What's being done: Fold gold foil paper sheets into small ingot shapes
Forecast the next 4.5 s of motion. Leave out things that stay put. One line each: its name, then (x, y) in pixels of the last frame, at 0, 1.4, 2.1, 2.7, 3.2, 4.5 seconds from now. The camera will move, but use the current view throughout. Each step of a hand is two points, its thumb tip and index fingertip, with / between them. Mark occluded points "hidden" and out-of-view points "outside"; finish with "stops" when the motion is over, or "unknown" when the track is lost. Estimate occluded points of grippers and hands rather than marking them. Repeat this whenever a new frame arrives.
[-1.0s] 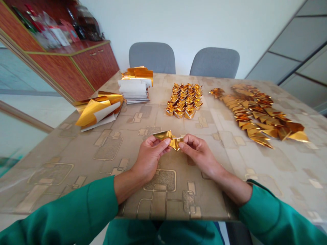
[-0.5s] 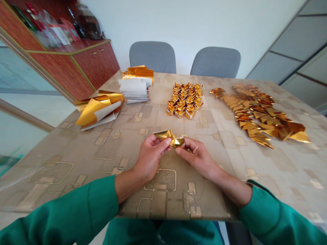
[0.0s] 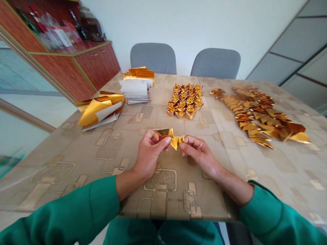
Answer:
small folded gold foil ingot: (172, 139) (175, 145) (175, 145) (176, 146) (175, 143) (178, 143)
left hand: (171, 139)/(158, 142) (174, 145)/(177, 148) (175, 143)/(172, 141) (174, 143)/(170, 143) (173, 144)/(169, 143) (179, 147)/(175, 149)
right hand: (180, 143)/(186, 153) (182, 143)/(183, 145) (179, 150)/(173, 145) (183, 152)/(174, 154) (180, 155)/(175, 156) (180, 146)/(181, 147)

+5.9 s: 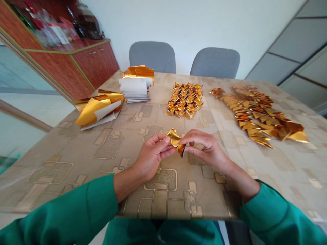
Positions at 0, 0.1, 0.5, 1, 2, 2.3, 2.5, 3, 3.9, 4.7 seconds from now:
left hand: (174, 138)/(169, 140) (176, 139)/(171, 142) (177, 142)/(174, 142) (178, 143)/(175, 141) (176, 140)/(174, 141) (180, 145)/(178, 144) (181, 145)/(179, 145) (182, 147)/(180, 147) (182, 147)/(181, 147) (178, 144)/(177, 143)
right hand: (184, 148)/(180, 146) (183, 149)/(182, 148) (181, 143)/(185, 145) (181, 141)/(188, 144) (185, 146)/(186, 146) (181, 143)/(184, 146) (181, 145)/(185, 148) (179, 149)/(183, 151) (181, 146)/(187, 144) (182, 146)/(183, 142)

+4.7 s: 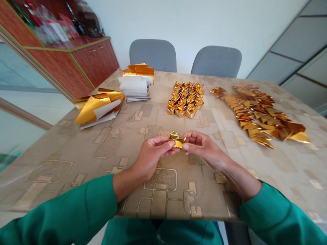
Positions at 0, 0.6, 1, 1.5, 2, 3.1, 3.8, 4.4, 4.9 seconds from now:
left hand: (178, 143)/(177, 143) (179, 144)/(178, 144) (178, 143)/(176, 142) (180, 147)/(180, 146) (181, 149)/(179, 149) (176, 140)/(170, 141) (177, 141)/(173, 142) (175, 139)/(173, 137) (175, 140)/(175, 135)
right hand: (182, 146)/(183, 142) (183, 142)/(185, 148) (183, 139)/(186, 149) (177, 149)/(184, 153) (178, 148)/(186, 153) (182, 142)/(183, 153) (179, 146)/(184, 151) (181, 147)/(184, 141) (182, 147)/(182, 145)

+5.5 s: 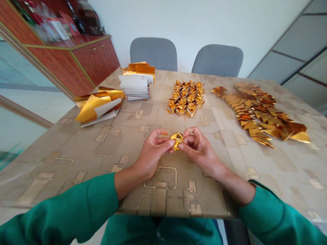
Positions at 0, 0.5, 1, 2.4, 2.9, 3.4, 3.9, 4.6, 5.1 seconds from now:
small folded gold foil ingot: (177, 141) (180, 141) (181, 139) (183, 144) (185, 156) (185, 158) (183, 150) (179, 149) (176, 149)
left hand: (177, 141)/(171, 135) (178, 141)/(170, 141) (177, 141)/(173, 141) (181, 144)/(179, 145) (182, 154)/(181, 152) (183, 157)/(180, 156) (179, 148)/(176, 149) (176, 147)/(178, 138) (180, 145)/(174, 140)
right hand: (179, 144)/(185, 139) (175, 148)/(181, 151) (177, 145)/(184, 149) (191, 137)/(184, 150) (188, 149)/(191, 152) (191, 151)/(187, 154) (187, 146)/(186, 146) (185, 142)/(189, 148) (182, 143)/(189, 152)

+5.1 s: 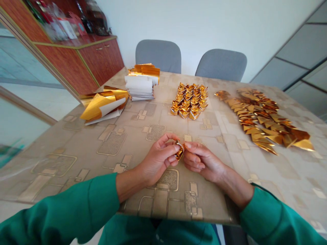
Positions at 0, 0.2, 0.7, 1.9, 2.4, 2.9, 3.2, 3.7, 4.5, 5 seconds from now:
small folded gold foil ingot: (179, 151) (178, 150) (179, 154) (184, 146) (184, 148) (186, 148) (187, 149) (187, 149) (187, 147) (183, 139)
left hand: (184, 147)/(178, 142) (184, 146)/(178, 141) (185, 152)/(180, 144) (181, 143)/(185, 138) (182, 147)/(184, 138) (183, 146)/(184, 139) (185, 149)/(185, 143) (185, 149)/(184, 142) (183, 146)/(182, 139) (180, 141)/(176, 137)
right hand: (185, 145)/(192, 154) (186, 144)/(191, 154) (185, 145)/(190, 156) (189, 142)/(193, 151) (191, 145)/(188, 149) (185, 150)/(182, 147) (184, 148)/(183, 151) (184, 150)/(184, 152) (185, 149)/(182, 147) (180, 146)/(181, 140)

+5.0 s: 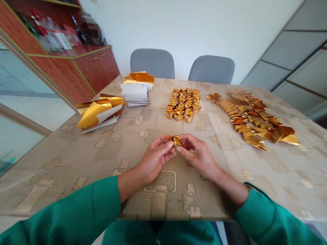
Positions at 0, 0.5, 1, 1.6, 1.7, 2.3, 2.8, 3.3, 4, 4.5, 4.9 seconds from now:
small folded gold foil ingot: (176, 141) (202, 121) (198, 115) stops
gold foil sheet with white back: (95, 114) (95, 114) (95, 114) (95, 114) (95, 114) (95, 114) (94, 103) (170, 136) (172, 153) (175, 151) (174, 150)
left hand: (175, 143)/(171, 139) (178, 149)/(175, 143) (177, 150)/(177, 145) (177, 150)/(177, 146) (177, 150)/(177, 146) (127, 117)/(122, 106) (91, 109)/(87, 105) (160, 136)/(163, 127) (165, 171)/(170, 153) (161, 157)/(162, 152) (165, 162)/(169, 150)
right hand: (175, 148)/(176, 142) (204, 123)/(201, 120) (203, 115)/(199, 111) (198, 117)/(198, 112) (199, 116)/(198, 112) (206, 121)/(206, 122) (194, 131)/(196, 133) (175, 158)/(178, 128) (185, 163)/(177, 159) (189, 153)/(187, 159) (183, 147)/(185, 151)

